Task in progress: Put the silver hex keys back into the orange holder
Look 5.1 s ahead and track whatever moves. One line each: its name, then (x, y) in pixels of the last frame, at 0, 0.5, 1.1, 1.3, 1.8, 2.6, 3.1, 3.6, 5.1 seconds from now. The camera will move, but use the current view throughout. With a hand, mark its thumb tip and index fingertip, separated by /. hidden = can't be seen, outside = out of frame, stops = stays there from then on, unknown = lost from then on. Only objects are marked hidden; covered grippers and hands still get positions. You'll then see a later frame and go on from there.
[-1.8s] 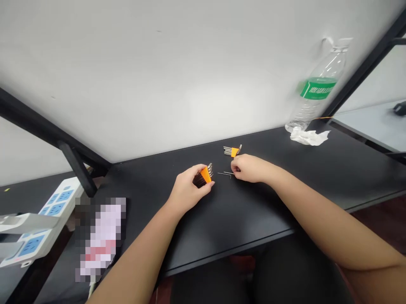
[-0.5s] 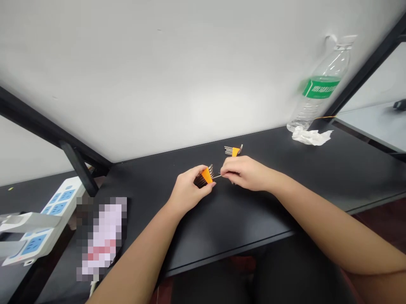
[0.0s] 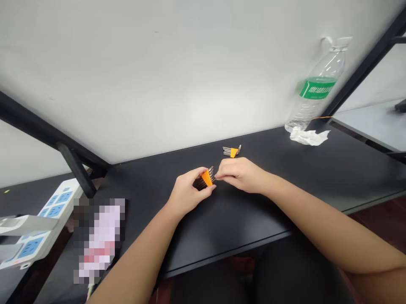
orange holder with hex key set: (207, 177) (205, 175) (204, 174) (202, 173) (201, 173) (202, 176) (207, 177) (206, 175) (186, 167)
orange hex key holder: (233, 152) (233, 152) (233, 152) (233, 152) (233, 152) (233, 152) (233, 152) (233, 152) (208, 171)
tiny silver hex key: (222, 175) (222, 175) (222, 175) (224, 176) (214, 175) (214, 178) (215, 179) (212, 179) hidden
left hand: (213, 186)/(210, 173) (212, 183)/(208, 170) (210, 181)/(205, 169) (209, 180)/(204, 169) (207, 181)/(203, 169) (209, 183)/(205, 171) (214, 186)/(210, 173) (213, 184)/(208, 169) (196, 179)/(209, 170)
right hand: (220, 177)/(217, 182) (217, 176)/(214, 178) (224, 175)/(224, 175) (233, 176)/(231, 176) (223, 176)/(223, 180) (222, 177)/(219, 181) (219, 175)/(216, 179) (210, 179)/(219, 180) (220, 176)/(216, 181)

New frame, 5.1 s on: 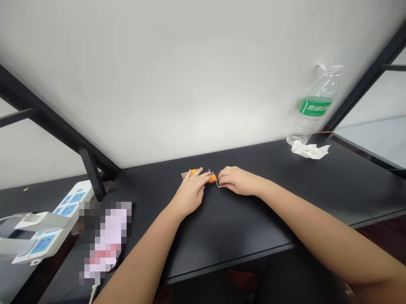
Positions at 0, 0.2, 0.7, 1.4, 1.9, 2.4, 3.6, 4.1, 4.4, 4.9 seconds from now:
orange hex key holder: (213, 178) (213, 184) (212, 192) stops
largest silver hex key: (218, 185) (220, 189) (227, 186) (228, 173) stops
large silver hex key: hidden hidden hidden (221, 193) (235, 186) (229, 178) (229, 175) (229, 174) (229, 174) hidden
medium silver hex key: hidden hidden hidden hidden hidden hidden hidden (238, 182) (232, 174) hidden
left hand: (201, 186)/(214, 178) (204, 192)/(217, 185) (215, 200)/(215, 187) (219, 204)/(215, 193) stops
right hand: (224, 184)/(220, 189) (226, 192)/(222, 194) (237, 186)/(236, 188) (222, 188)/(221, 193) (239, 180)/(238, 178) (229, 177)/(233, 176) (232, 176)/(229, 168) (250, 181)/(250, 183) (237, 173)/(235, 172) (221, 189)/(216, 188)

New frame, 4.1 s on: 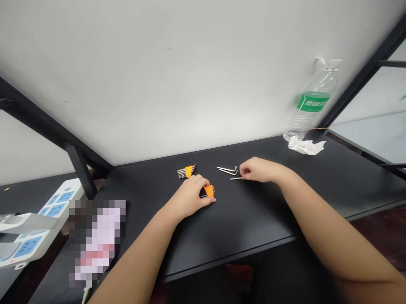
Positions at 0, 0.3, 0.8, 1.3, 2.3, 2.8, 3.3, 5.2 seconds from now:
medium silver hex key: (236, 178) (230, 170) hidden hidden hidden hidden hidden hidden
medium silver hex key: hidden hidden (215, 186) (222, 190) hidden hidden hidden hidden
slim silver hex key: hidden hidden hidden hidden hidden (216, 192) (220, 192) (229, 172)
right hand: (247, 177)/(248, 179) (235, 169)/(232, 168) (219, 185)/(213, 185) (233, 185)/(233, 187) (223, 184)/(218, 182) (220, 194)/(218, 197) (230, 191)/(229, 194) (237, 170)/(238, 173)

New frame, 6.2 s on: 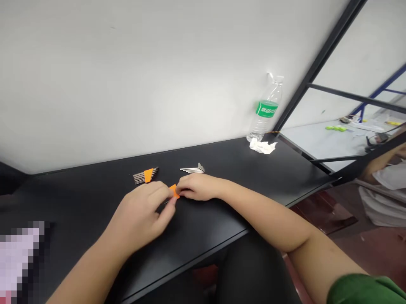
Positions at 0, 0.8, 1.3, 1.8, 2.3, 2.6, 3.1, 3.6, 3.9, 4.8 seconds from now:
largest silver hex key: (191, 168) (191, 168) (191, 168) (191, 168) (191, 168) (191, 168) (189, 170) (187, 175) (188, 178) (192, 174)
small silver hex key: hidden hidden (182, 196) (185, 195) (196, 185) (194, 183) (196, 174) hidden hidden hidden
left hand: (170, 204)/(169, 204) (172, 201)/(174, 192) (176, 202)/(174, 196) (176, 202)/(172, 197) stops
right hand: (182, 193)/(180, 198) (186, 195)/(180, 201) (187, 199)/(184, 203) (193, 193)/(192, 197) (205, 181)/(209, 181) (200, 182)/(203, 178) (204, 172)/(198, 171) (198, 176)/(193, 177) (202, 177)/(195, 175) (200, 177)/(200, 175)

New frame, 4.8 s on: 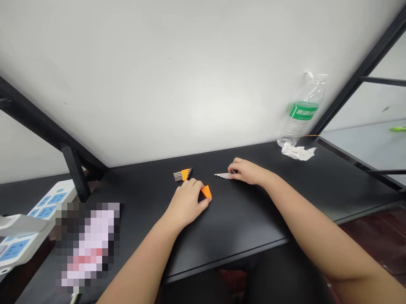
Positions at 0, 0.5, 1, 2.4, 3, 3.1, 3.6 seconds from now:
tiny silver hex key: hidden (212, 197) (221, 195) (230, 177) hidden hidden hidden
right hand: (230, 177)/(230, 175) (215, 196)/(212, 197) (231, 192)/(231, 194) (234, 174)/(232, 176) (232, 171)/(229, 174) (232, 169)/(230, 173) (233, 172)/(231, 172)

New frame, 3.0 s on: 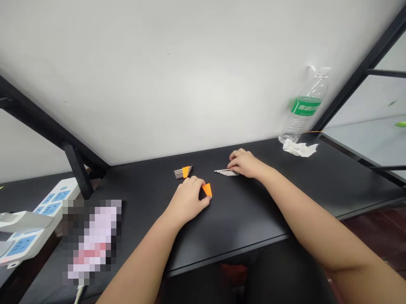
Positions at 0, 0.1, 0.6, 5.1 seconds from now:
orange hex key holder: (207, 190) (207, 190) (206, 187) (202, 181)
largest silver hex key: (223, 170) (224, 168) (222, 165) (199, 172)
left hand: (209, 196)/(206, 188) (209, 196)/(206, 188) (206, 190)/(204, 186) (204, 181)/(201, 179)
right hand: (232, 168)/(229, 171) (232, 166)/(230, 169) (233, 169)/(231, 169) (245, 199)/(231, 192)

